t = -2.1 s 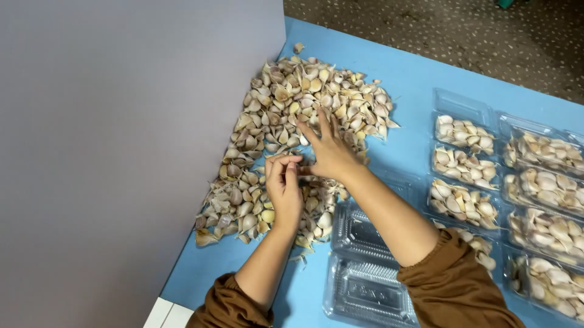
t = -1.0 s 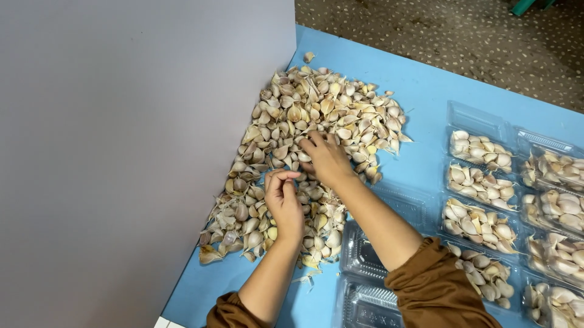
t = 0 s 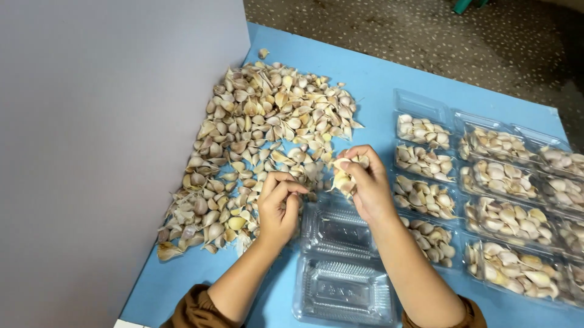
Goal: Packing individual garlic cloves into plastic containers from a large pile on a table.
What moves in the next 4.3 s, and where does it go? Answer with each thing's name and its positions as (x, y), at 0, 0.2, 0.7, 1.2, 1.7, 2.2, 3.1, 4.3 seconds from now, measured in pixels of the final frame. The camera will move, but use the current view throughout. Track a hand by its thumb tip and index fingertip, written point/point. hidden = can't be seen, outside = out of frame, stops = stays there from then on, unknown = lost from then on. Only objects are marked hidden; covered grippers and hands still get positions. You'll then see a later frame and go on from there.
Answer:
handful of garlic cloves: (348, 175) (370, 211) (363, 221) (372, 210) (366, 209) (365, 211) (383, 208) (366, 217)
left hand: (294, 188)/(306, 191) (334, 212)/(343, 206) (355, 233)/(349, 220) (343, 223)/(345, 214) (345, 221)/(346, 218) (345, 222)/(344, 221) (323, 219)/(323, 214) (321, 222)/(319, 222)
right hand: (343, 162)/(347, 156) (369, 195)/(368, 191) (361, 201)/(360, 197) (366, 200)/(373, 195) (353, 207)/(359, 203) (350, 211)/(357, 207) (367, 207)/(372, 202) (349, 222)/(351, 215)

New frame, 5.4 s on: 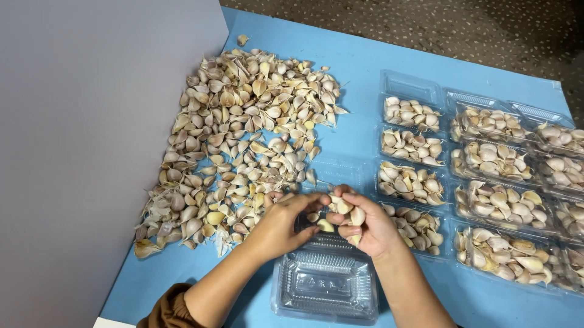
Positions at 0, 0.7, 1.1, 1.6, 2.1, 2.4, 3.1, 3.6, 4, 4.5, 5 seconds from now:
handful of garlic cloves: (348, 211) (363, 205) (351, 211) (346, 206) (356, 208) (345, 206) (343, 213) (338, 209) (348, 209) (341, 211) (367, 208)
left hand: (316, 231)/(323, 197) (311, 229)/(322, 221) (324, 235)/(322, 226) (310, 209)/(318, 200) (309, 208)/(316, 200) (305, 209)/(312, 198) (305, 210)/(313, 200) (308, 211)/(315, 202) (308, 210)/(314, 201) (308, 209)/(313, 204) (308, 212)/(314, 206)
right hand: (343, 194)/(337, 192) (352, 198)/(354, 191) (336, 203)/(335, 199) (331, 204)/(332, 203) (356, 180)/(343, 189) (338, 198)/(329, 188) (336, 196)/(329, 214) (323, 216)/(321, 210) (338, 203)/(332, 197) (330, 220)/(322, 206) (366, 185)/(357, 180)

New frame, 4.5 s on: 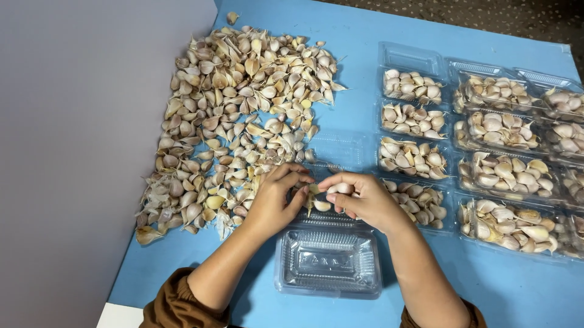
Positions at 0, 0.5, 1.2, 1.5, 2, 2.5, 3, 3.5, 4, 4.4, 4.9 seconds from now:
handful of garlic cloves: (341, 190) (370, 185) (365, 177) (349, 186) (351, 182) (329, 198) (329, 200) (321, 200) stops
left hand: (307, 190)/(312, 185) (307, 192)/(314, 186) (316, 198)/(322, 188) (304, 188)/(315, 177) (306, 188)/(316, 184) (303, 185)/(312, 181) (301, 212)/(316, 180) (310, 207)/(316, 184) (308, 192)/(314, 181) (286, 173)/(292, 163) (212, 153)/(211, 142)
right hand: (330, 200)/(321, 186) (366, 162)/(356, 158) (365, 185)/(355, 154) (338, 195)/(326, 176) (349, 174)/(338, 168) (324, 200)/(307, 184) (343, 199)/(322, 178) (349, 199)/(336, 184) (324, 221)/(313, 198) (320, 205)/(313, 192) (258, 176)/(239, 142)

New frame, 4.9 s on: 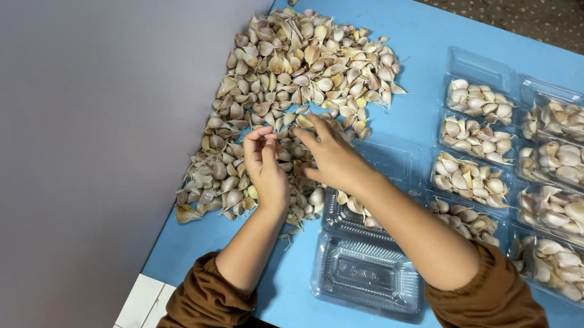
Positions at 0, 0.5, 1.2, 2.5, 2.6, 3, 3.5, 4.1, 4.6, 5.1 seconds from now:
handful of garlic cloves: hidden (290, 146) hidden (339, 150) (338, 151) (338, 154) (338, 155) (333, 145) (342, 152) (384, 199)
white garlic clove: hidden hidden hidden hidden hidden hidden hidden (313, 146) (306, 147) (347, 180)
left hand: (269, 142)/(270, 130) (259, 137)/(261, 128) (260, 137)/(264, 131) (322, 143)/(318, 146) (320, 142)/(314, 146) (332, 155)/(328, 143) (345, 170)/(330, 151) (310, 152)/(314, 137) (308, 144)/(316, 140) (351, 188)/(361, 177)
right hand: (309, 173)/(295, 133) (279, 182)/(275, 126) (287, 138)/(287, 134) (339, 134)/(335, 122) (338, 135)/(334, 123) (334, 138)/(331, 126) (339, 141)/(336, 129) (333, 135)/(328, 127) (348, 137)/(333, 131) (387, 194)/(371, 191)

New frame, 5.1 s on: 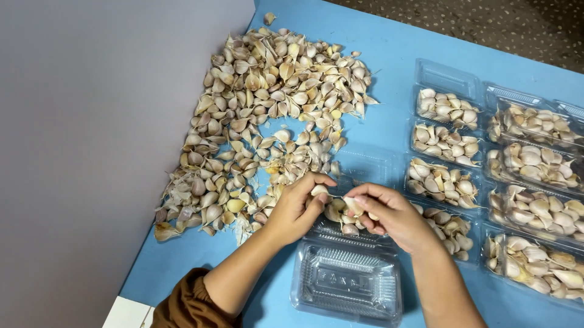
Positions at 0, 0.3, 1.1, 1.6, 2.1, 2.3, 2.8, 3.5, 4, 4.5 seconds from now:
handful of garlic cloves: (357, 207) (346, 218) (356, 217) (365, 235) hidden hidden hidden hidden hidden hidden
white garlic clove: (319, 190) (320, 191) (316, 192) (339, 204) hidden hidden hidden hidden hidden hidden
left hand: (323, 198)/(333, 186) (327, 198)/(329, 187) (316, 191)/(327, 178) (339, 204)/(353, 195) (341, 218)/(341, 185) (350, 231)/(351, 190) (357, 225)/(357, 212) (352, 230)/(343, 186) (343, 211)/(344, 208) (330, 213)/(334, 211)
right hand: (359, 202)/(344, 199) (337, 223)/(330, 219) (369, 224)/(351, 215) (387, 234)/(374, 234) (345, 214)/(339, 201) (348, 225)/(346, 214) (387, 237)/(381, 241) (342, 228)/(342, 218) (362, 238)/(357, 240) (348, 233)/(346, 234)

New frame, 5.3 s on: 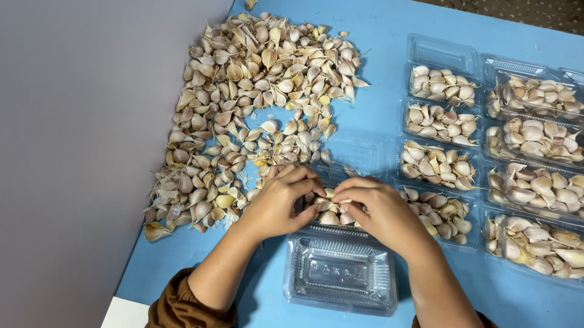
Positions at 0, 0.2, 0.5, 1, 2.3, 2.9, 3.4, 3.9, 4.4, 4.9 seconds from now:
handful of garlic cloves: hidden hidden hidden hidden hidden (225, 137) (232, 130) (239, 123) (246, 115) (296, 160)
left hand: (319, 208)/(320, 198) (324, 224)/(326, 207) (328, 221)/(330, 206) (328, 221)/(331, 203) (214, 147)/(218, 136) (200, 147)/(203, 139) (209, 147)/(212, 139) (218, 151)/(220, 141) (224, 152)/(224, 139) (295, 167)/(281, 148)
right hand: (345, 206)/(335, 204) (369, 211)/(359, 195) (368, 229)/(359, 201) (378, 229)/(362, 196) (261, 182)/(247, 138) (230, 169)/(216, 130) (235, 159)/(233, 147) (223, 147)/(221, 138) (241, 108)/(237, 95) (292, 142)/(289, 133)

